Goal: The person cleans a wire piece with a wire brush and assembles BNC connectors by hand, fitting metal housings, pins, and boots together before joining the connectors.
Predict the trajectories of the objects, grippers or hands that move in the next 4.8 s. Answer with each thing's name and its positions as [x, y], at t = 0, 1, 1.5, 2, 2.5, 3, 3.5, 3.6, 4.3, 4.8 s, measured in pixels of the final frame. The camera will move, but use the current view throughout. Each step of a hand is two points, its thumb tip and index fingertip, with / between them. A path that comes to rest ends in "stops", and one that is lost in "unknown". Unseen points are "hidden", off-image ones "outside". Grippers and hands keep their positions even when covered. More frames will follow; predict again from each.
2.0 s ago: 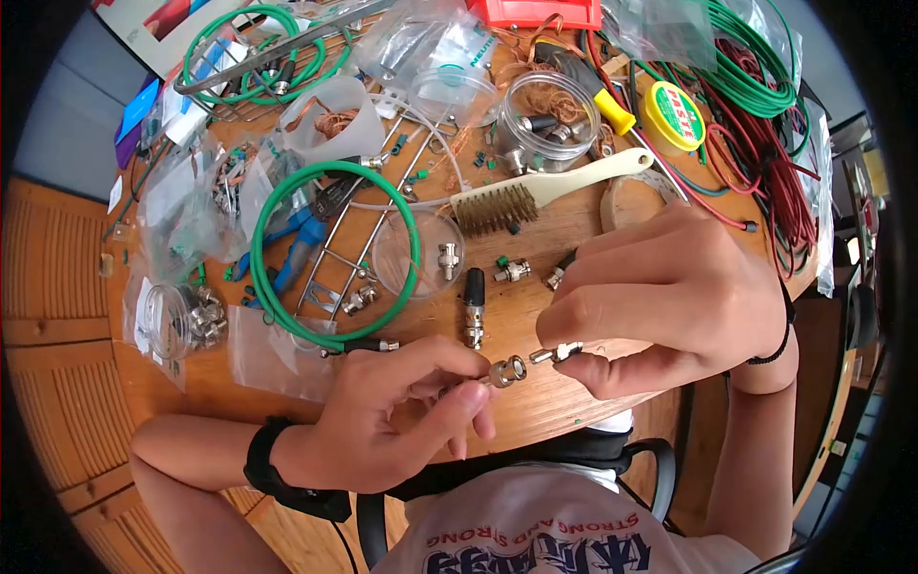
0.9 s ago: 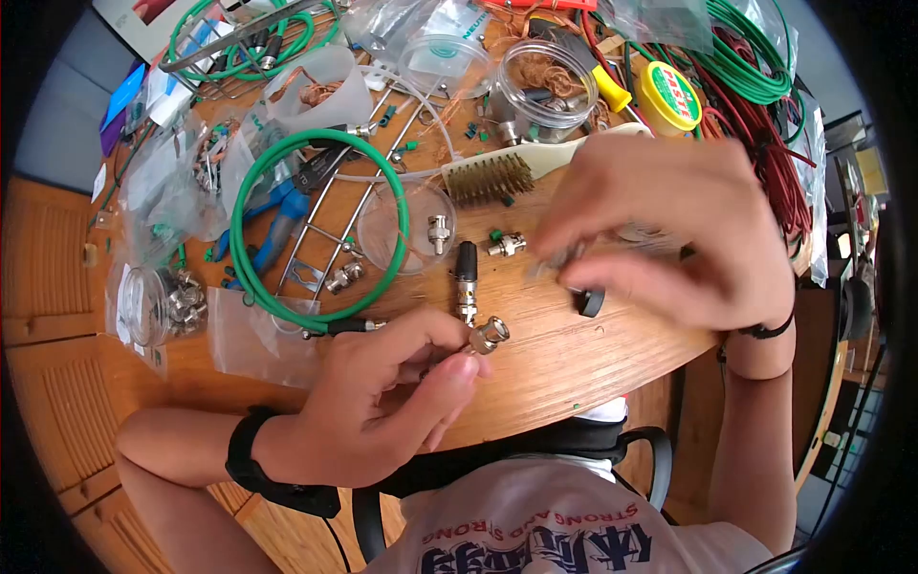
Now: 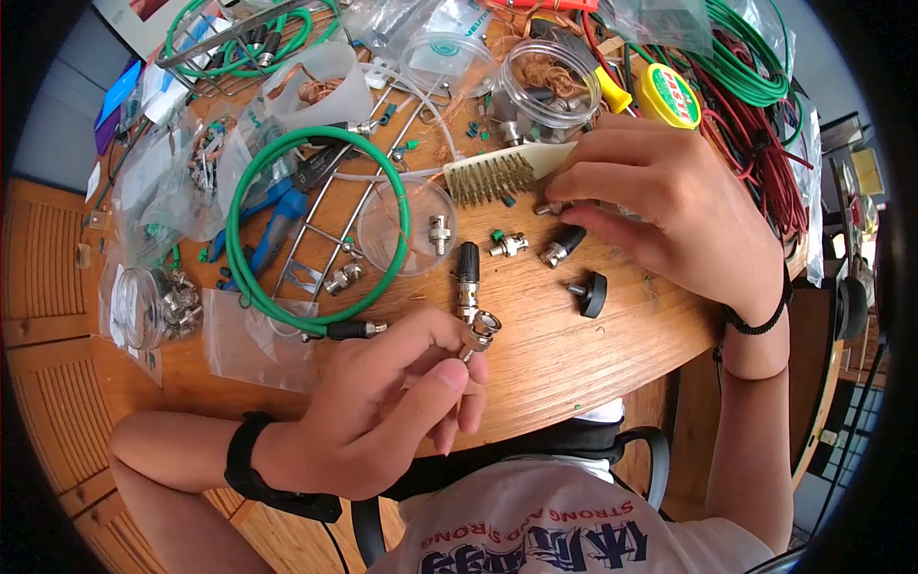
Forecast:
silver BNC connector assembly: [479, 333] [492, 343] [487, 356] [502, 361] [489, 366] [484, 359] [489, 367] [491, 364] [484, 359] [481, 357]
black knob with threaded stud: [591, 294] [594, 304] [604, 350] [549, 335] [544, 325] [539, 350] [548, 348] [548, 349] [527, 340] [523, 332]
left hand: [455, 361]/[470, 376] [474, 373]/[500, 369] [461, 371]/[493, 355] [469, 374]/[486, 381] [465, 380]/[477, 385] [462, 371]/[469, 391] [463, 377]/[475, 388] [466, 376]/[477, 382] [466, 370]/[483, 371] [461, 378]/[471, 382]
right hand: [591, 220]/[577, 193] [607, 330]/[586, 282] [608, 367]/[584, 326] [551, 353]/[558, 327] [538, 370]/[548, 307] [535, 372]/[537, 327] [531, 377]/[530, 325] [536, 385]/[526, 321] [535, 370]/[506, 314] [531, 366]/[497, 304]

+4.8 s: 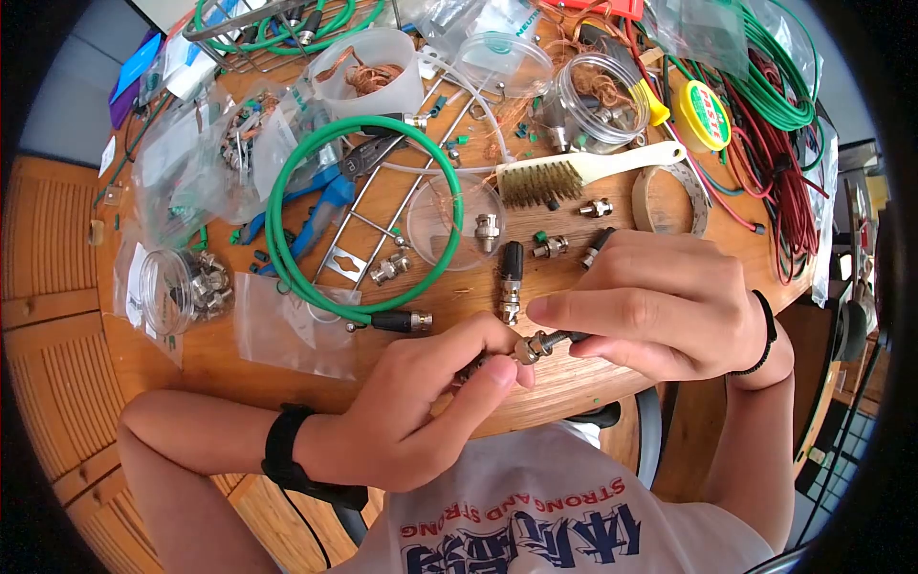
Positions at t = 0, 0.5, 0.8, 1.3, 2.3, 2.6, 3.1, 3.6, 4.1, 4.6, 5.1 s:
silver BNC connector assembly: [522, 352] [520, 374] [522, 380] [523, 385] [523, 386] [524, 385] [525, 385] [515, 342] [526, 360] [528, 357] [523, 353]
black knob with threaded stud: [575, 336] [578, 373] [608, 241] [589, 235] [578, 220] stops
small silver BNC adapter: [552, 247] [552, 247] [552, 247] [552, 247] [552, 247] [552, 247] [558, 278] [559, 310] [560, 351] [563, 352] [580, 333]
left hand: [504, 371]/[510, 374] [519, 388]/[504, 385] [517, 393]/[494, 399] [512, 394]/[486, 406] [513, 394]/[487, 406] [513, 393]/[484, 406] [512, 396]/[485, 405] [492, 353]/[495, 365] [510, 370]/[504, 374] [512, 368]/[504, 372] [503, 364]/[494, 373]
right hand: [574, 364]/[550, 308] [577, 387]/[557, 344] [595, 279]/[598, 224] [599, 263]/[601, 221] [606, 238]/[610, 204] [593, 271]/[594, 234] [575, 302]/[559, 260] [583, 326]/[572, 296] [583, 357]/[580, 341] [578, 370]/[580, 343] [575, 343]/[570, 315]

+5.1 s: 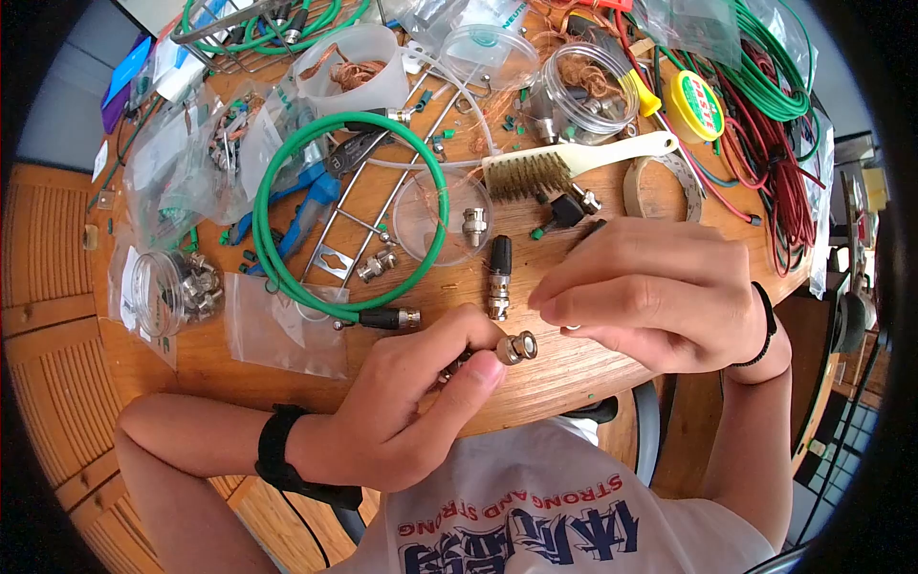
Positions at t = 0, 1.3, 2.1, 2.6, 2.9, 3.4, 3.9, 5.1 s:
silver BNC connector assembly: [512, 349] [525, 380] [526, 380] [525, 378] [514, 361] [505, 349] [523, 373] [514, 375]
small silver BNC adapter: [569, 327] [566, 253] [544, 210] stops
clear plastic jar of connectors: [584, 95] [584, 95] [591, 99] [649, 140] [616, 311] [564, 308] [562, 302] [577, 274]
left hand: [491, 361]/[483, 369] [501, 393]/[489, 398] [500, 391]/[492, 398] [510, 389]/[496, 396] [496, 373]/[488, 392] [480, 358]/[474, 388] [507, 383]/[496, 390] [498, 390]/[496, 395]
right hand: [564, 338]/[559, 309] [582, 278]/[582, 243] [615, 189]/[627, 155] [690, 172]/[720, 200] [642, 303]/[693, 319] [630, 330]/[646, 321] [599, 411]/[589, 301] [857, 413]/[812, 428]

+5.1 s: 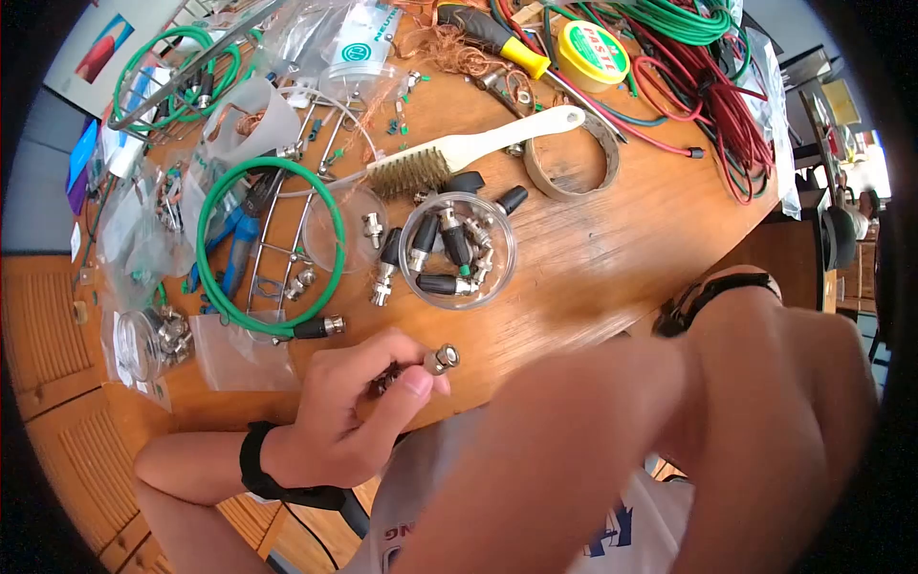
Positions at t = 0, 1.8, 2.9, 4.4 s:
right hand: [857, 332]/[804, 361] [656, 544]/outside [475, 209]/[516, 187] [524, 40]/[502, 10]

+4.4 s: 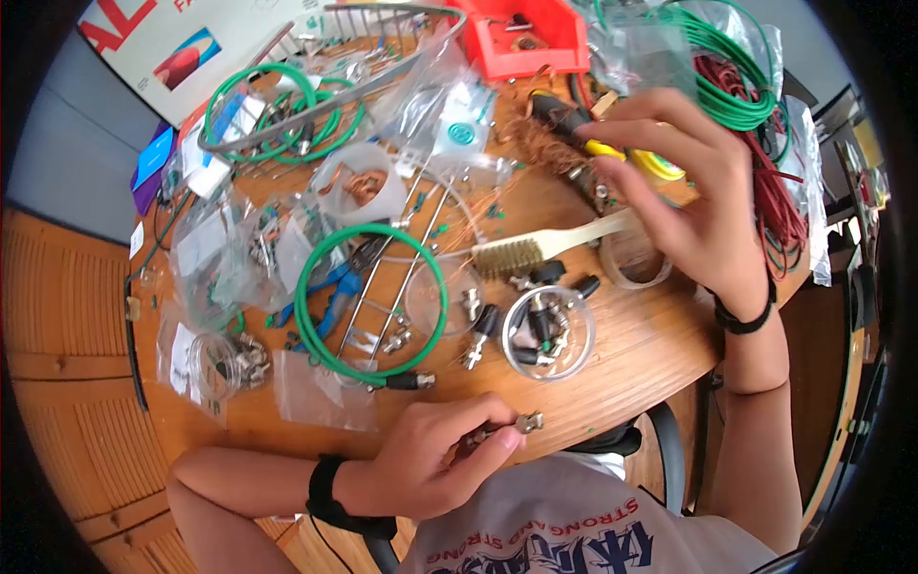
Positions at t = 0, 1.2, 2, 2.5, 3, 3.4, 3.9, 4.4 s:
right hand: [617, 160]/[604, 133] [738, 467]/[694, 446] [703, 456]/[646, 388] [678, 383]/[640, 347] [674, 389]/[630, 338] [670, 393]/[627, 342] [666, 399]/[622, 345] [660, 391]/[620, 337]

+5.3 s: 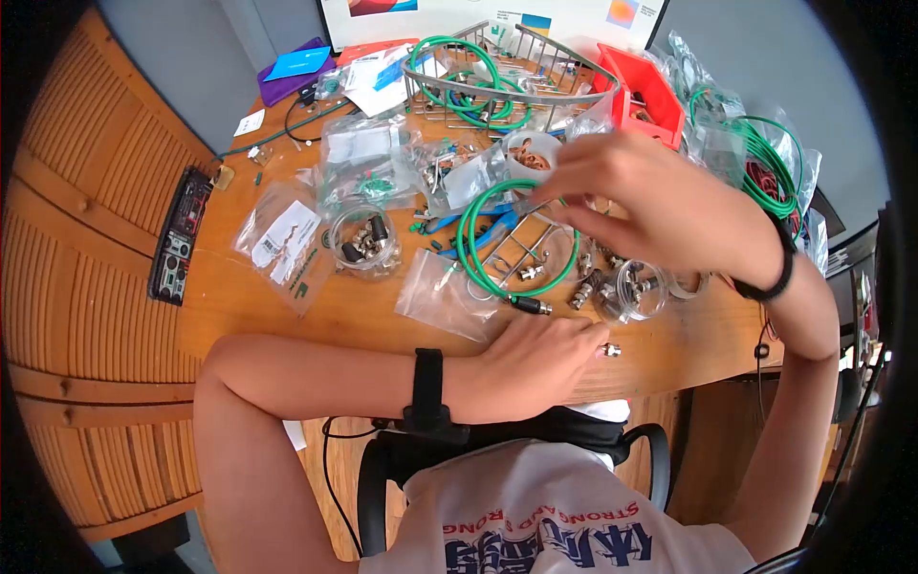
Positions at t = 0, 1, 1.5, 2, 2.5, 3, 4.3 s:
tiny metal connector pin: hidden hidden hidden hidden [442, 186] [538, 203] hidden
left hand: [602, 353]/[593, 346] [544, 305]/[547, 263] [537, 296]/[538, 262] [533, 286]/[543, 253] [552, 288]/[542, 258] [552, 292]/[545, 247] [555, 298]/[547, 252]
right hand: [569, 210]/[559, 200] [460, 162]/[453, 154] [451, 170]/[439, 158] [445, 183]/[443, 179] [463, 180]/[457, 176] [560, 212]/[553, 205] [492, 136]/[488, 123]

